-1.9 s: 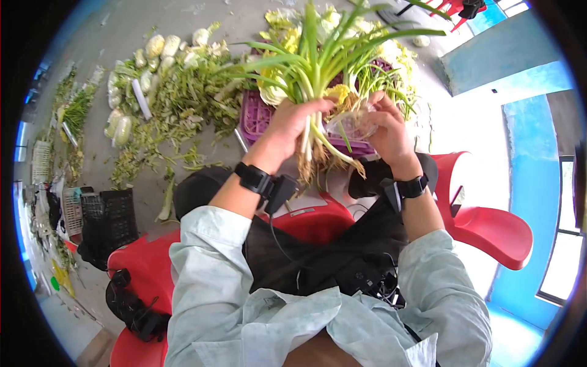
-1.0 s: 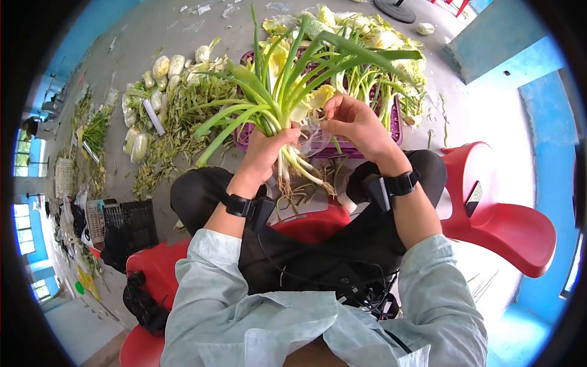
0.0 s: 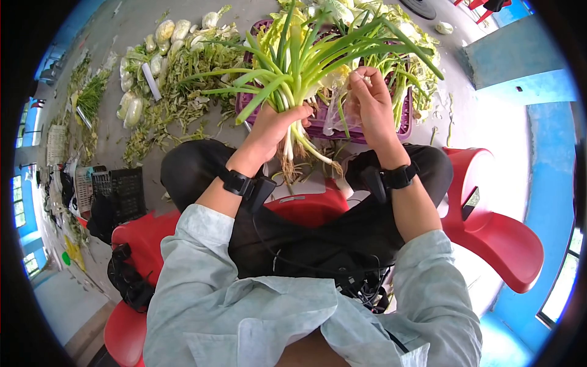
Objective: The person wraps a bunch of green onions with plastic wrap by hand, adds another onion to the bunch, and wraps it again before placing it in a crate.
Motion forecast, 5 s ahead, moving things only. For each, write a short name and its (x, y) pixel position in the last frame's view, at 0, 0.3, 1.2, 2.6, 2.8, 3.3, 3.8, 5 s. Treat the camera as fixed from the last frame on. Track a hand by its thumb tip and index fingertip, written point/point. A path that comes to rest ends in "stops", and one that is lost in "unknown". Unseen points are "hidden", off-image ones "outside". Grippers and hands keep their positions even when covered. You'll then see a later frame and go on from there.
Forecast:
bunch of green onions: (293, 90) (292, 90) (318, 92) (309, 86) (311, 87) (318, 89) (326, 95) (348, 91)
piece of clear plastic wrap: (339, 112) (327, 120) (305, 125) (322, 112) (322, 114) (318, 132) (322, 141) (311, 133)
left hand: (309, 109)/(308, 104) (307, 101)/(309, 98) (291, 85)/(330, 103) (302, 92)/(316, 92) (305, 93)/(319, 94) (315, 100)/(328, 96) (320, 105)/(321, 100) (316, 124)/(316, 117)
right hand: (356, 77)/(353, 77) (330, 99)/(327, 98) (314, 122)/(316, 114) (347, 94)/(349, 95) (337, 102)/(335, 102) (315, 118)/(314, 102) (311, 123)/(321, 94) (336, 111)/(335, 95)

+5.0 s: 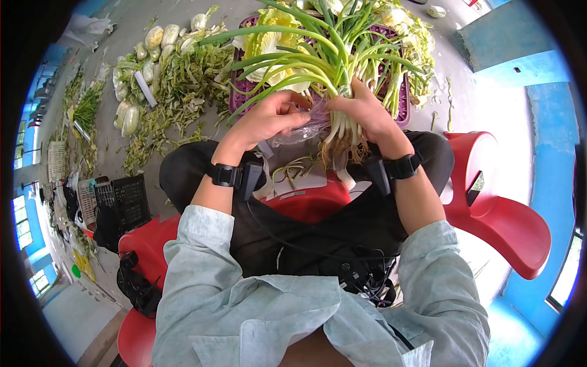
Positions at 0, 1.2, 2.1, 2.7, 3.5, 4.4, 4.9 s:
bunch of green onions: (339, 81) (339, 80) (322, 81) (318, 83) (306, 85) (307, 77) (310, 84)
piece of clear plastic wrap: (305, 127) (302, 124) (292, 124) (289, 123) (282, 123) (312, 121) (315, 108)
left hand: (309, 118)/(308, 110) (303, 110)/(302, 116) (292, 101)/(296, 105) (291, 101)/(295, 106) (284, 95)/(291, 98) (302, 109)/(302, 93) (273, 98)/(279, 101)
right hand: (328, 102)/(327, 86) (329, 101)/(345, 77) (318, 107)/(326, 78) (308, 119)/(319, 79) (309, 128)/(311, 76) (297, 138)/(308, 76) (307, 115)/(310, 73)

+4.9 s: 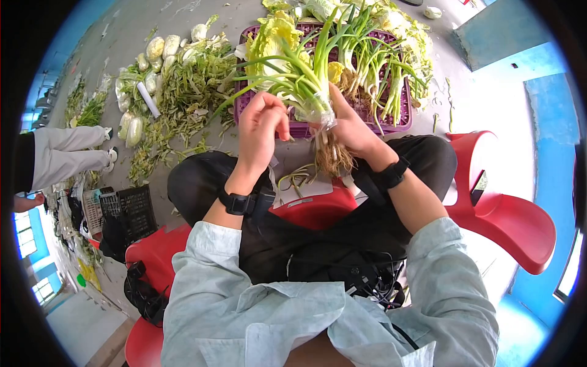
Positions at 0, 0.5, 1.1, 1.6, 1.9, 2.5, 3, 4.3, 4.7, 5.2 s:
bunch of green onions: (314, 92) (305, 96) (286, 96) (277, 94) (277, 90) (277, 92) (271, 91) (287, 99) (295, 102) (299, 101)
piece of clear plastic wrap: (319, 116) (319, 121) (307, 108) (310, 104) (312, 103) (310, 104) (313, 113) (307, 111) (307, 121) (308, 119)
left hand: (278, 107)/(284, 110) (311, 122)/(318, 106) (308, 110)/(308, 93) (305, 107)/(301, 87) (307, 107)/(302, 84) (305, 105)/(300, 83) (301, 102)/(294, 84) (311, 122)/(307, 109) (311, 123)/(320, 113) (305, 108)/(315, 127)
right hand: (311, 123)/(312, 81) (317, 139)/(306, 86) (311, 114)/(315, 90) (327, 99)/(321, 95) (330, 97)/(324, 94) (323, 95)/(321, 92) (321, 123)/(316, 116) (317, 110)/(317, 106) (312, 124)/(308, 111) (306, 123)/(301, 117)

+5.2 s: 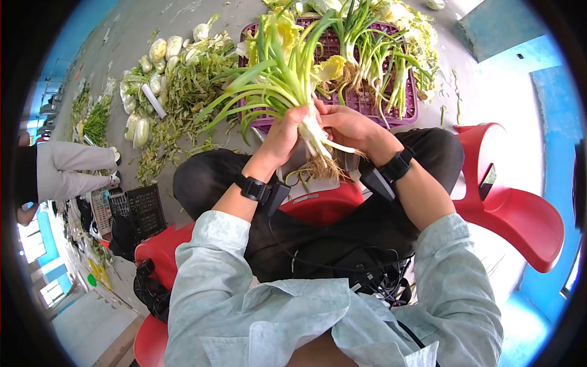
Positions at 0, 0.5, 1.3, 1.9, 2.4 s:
bunch of green onions: (299, 97) (271, 84) (306, 80) (310, 76) (316, 76)
piece of clear plastic wrap: (309, 116) (285, 101) (314, 96) (316, 94) (321, 94)
left hand: (305, 104)/(316, 123) (268, 80)/(288, 90) (310, 112)/(313, 96) (299, 103)/(298, 81) (304, 103)/(307, 88)
right hand: (308, 119)/(303, 113) (329, 88)/(317, 91) (318, 108)/(315, 93) (316, 103)/(311, 89) (317, 103)/(315, 88)

